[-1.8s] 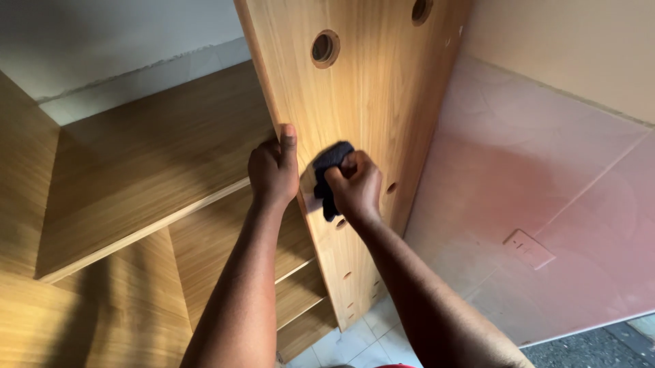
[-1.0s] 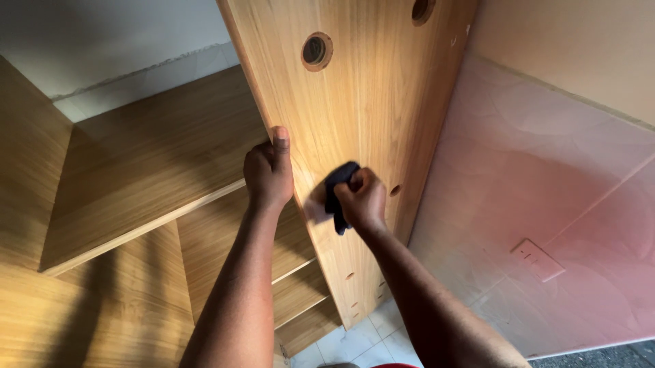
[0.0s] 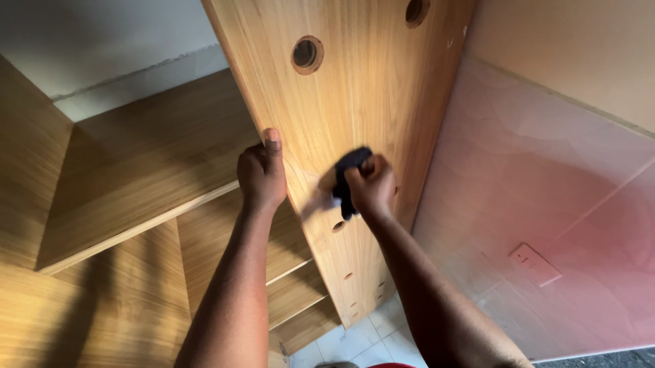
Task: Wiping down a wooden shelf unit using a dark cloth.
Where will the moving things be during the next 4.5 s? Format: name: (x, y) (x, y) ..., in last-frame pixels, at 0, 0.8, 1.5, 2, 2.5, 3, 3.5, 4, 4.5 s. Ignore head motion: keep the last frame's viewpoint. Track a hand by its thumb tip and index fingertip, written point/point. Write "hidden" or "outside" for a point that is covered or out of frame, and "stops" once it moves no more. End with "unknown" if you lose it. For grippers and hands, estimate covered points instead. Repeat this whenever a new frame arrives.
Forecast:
dark cloth: (349, 179) (363, 178) (352, 162) (325, 182) (309, 190) (296, 204) (303, 216) (303, 224) (310, 216)
left hand: (275, 133)/(272, 168) (272, 132)/(269, 171) (273, 132)/(270, 167) (274, 133)/(280, 164) (275, 132)/(278, 167) (276, 130)/(277, 169) (280, 132)/(273, 173) (279, 132)/(281, 166) (273, 134)/(282, 152)
right hand: (354, 174)/(363, 172) (369, 169)/(378, 168) (357, 155)/(365, 154) (330, 176)/(339, 175) (313, 187)/(323, 186) (297, 202)/(309, 202) (304, 210)/(316, 212) (308, 216)/(316, 217) (315, 208)/(325, 209)

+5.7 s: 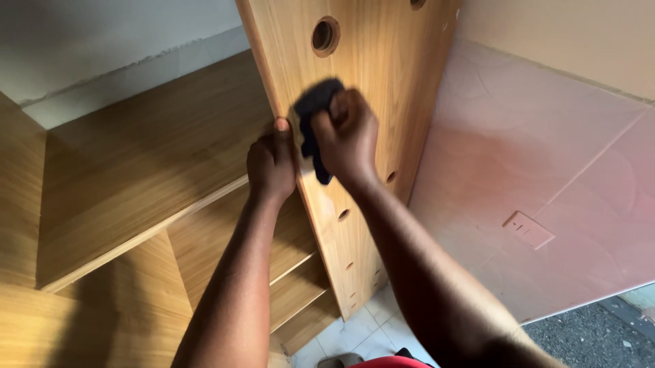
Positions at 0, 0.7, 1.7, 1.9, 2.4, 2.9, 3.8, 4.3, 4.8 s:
dark cloth: (315, 126) (327, 149) (322, 164) (327, 167) (318, 170) (320, 198) (351, 170) (360, 144) (352, 140)
left hand: (282, 121)/(294, 154) (280, 120)/(292, 134) (281, 121)/(292, 140) (283, 121)/(293, 144) (285, 119)/(294, 149) (290, 119)/(298, 144) (288, 117)/(295, 136) (288, 119)/(295, 143) (289, 118)/(296, 144)
right hand: (324, 112)/(337, 115) (333, 141)/(346, 140) (327, 155)/(338, 154) (333, 155)/(341, 153) (325, 164)/(334, 161) (319, 191)/(332, 190) (354, 155)/(364, 154) (367, 135)/(377, 134) (362, 131)/(368, 128)

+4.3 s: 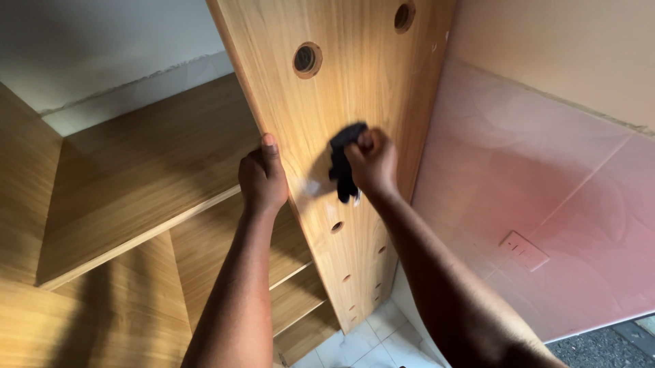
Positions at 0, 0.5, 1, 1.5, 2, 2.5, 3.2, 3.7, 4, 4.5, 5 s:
dark cloth: (345, 159) (337, 156) (325, 164) (309, 168) (322, 178) (349, 172) (348, 187) (304, 215) (337, 209) (312, 222) (345, 204)
right hand: (352, 151)/(361, 150) (346, 147)/(352, 145) (331, 162)/(339, 156) (314, 168)/(325, 163) (327, 175)/(338, 173) (357, 163)/(363, 161) (352, 180)/(359, 177) (305, 210)/(311, 207) (343, 203)/(348, 199) (316, 220)/(314, 216) (347, 196)/(354, 195)

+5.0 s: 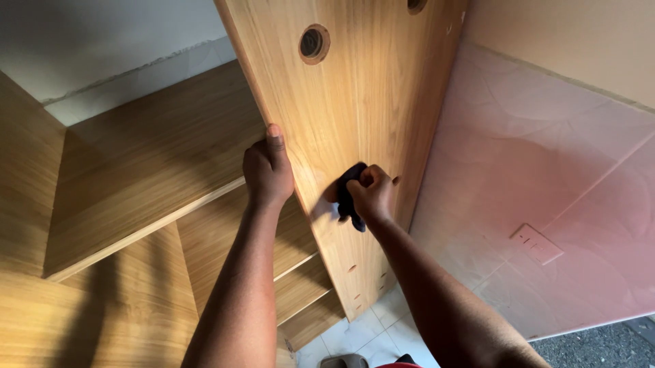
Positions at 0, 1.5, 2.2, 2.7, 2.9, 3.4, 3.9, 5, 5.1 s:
dark cloth: (350, 194) (308, 184) (323, 202) (343, 181) (341, 160) (370, 144) (411, 122) (307, 207) (306, 213)
left hand: (274, 126)/(288, 142) (274, 128)/(287, 151) (274, 127)/(288, 142) (273, 125)/(285, 147) (275, 126)/(281, 160) stops
right hand: (352, 186)/(359, 184) (311, 177)/(323, 176) (327, 193)/(338, 192) (345, 172)/(353, 169) (350, 151)/(357, 148) (378, 133)/(385, 131) (417, 112)/(425, 106) (310, 217)/(312, 196) (307, 220)/(307, 199)

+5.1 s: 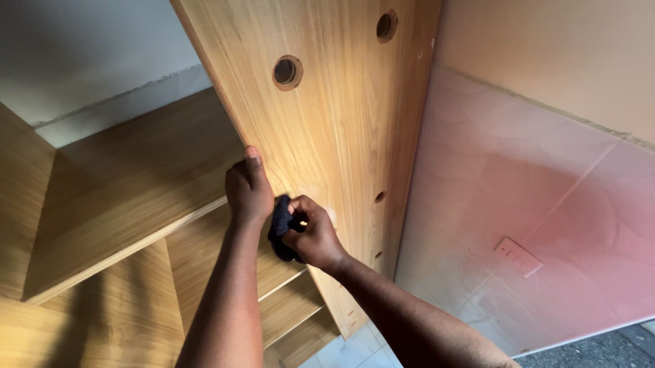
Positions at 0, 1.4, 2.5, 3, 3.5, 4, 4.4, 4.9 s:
dark cloth: (286, 228) (312, 214) (313, 222) (319, 218) (318, 222) (310, 222) (312, 227) (305, 222)
left hand: (252, 148)/(260, 179) (291, 209)/(288, 201) (310, 211)/(294, 204) (307, 215)/(297, 206) (310, 210)/(295, 219) (295, 202)/(298, 208) (302, 204)/(299, 207) (307, 206)/(301, 207)
right hand: (287, 235)/(287, 215) (329, 198)/(324, 189) (327, 194)/(329, 194) (342, 182)/(336, 191) (328, 184)/(326, 192) (314, 207)/(311, 201) (328, 204)/(317, 208) (308, 227)/(315, 205)

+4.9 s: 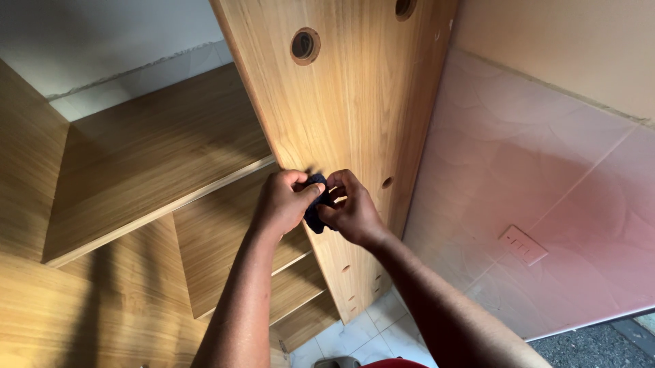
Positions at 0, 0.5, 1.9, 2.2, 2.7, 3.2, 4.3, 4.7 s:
dark cloth: (317, 202) (343, 179) (295, 203) (303, 195) (310, 195) (315, 202) (349, 193) (353, 187)
left hand: (319, 186)/(313, 187) (265, 153)/(262, 162) (290, 138)/(275, 161) (292, 142)/(288, 153) (307, 162)/(287, 150) (307, 165)/(287, 147) (313, 168)/(296, 147) (315, 167)/(295, 147)
right hand: (320, 207)/(327, 185) (352, 176)/(361, 168) (299, 204)/(310, 193) (310, 190)/(317, 182) (319, 194)/(323, 182) (323, 197)/(326, 186) (356, 188)/(361, 178) (360, 181)/(364, 172)

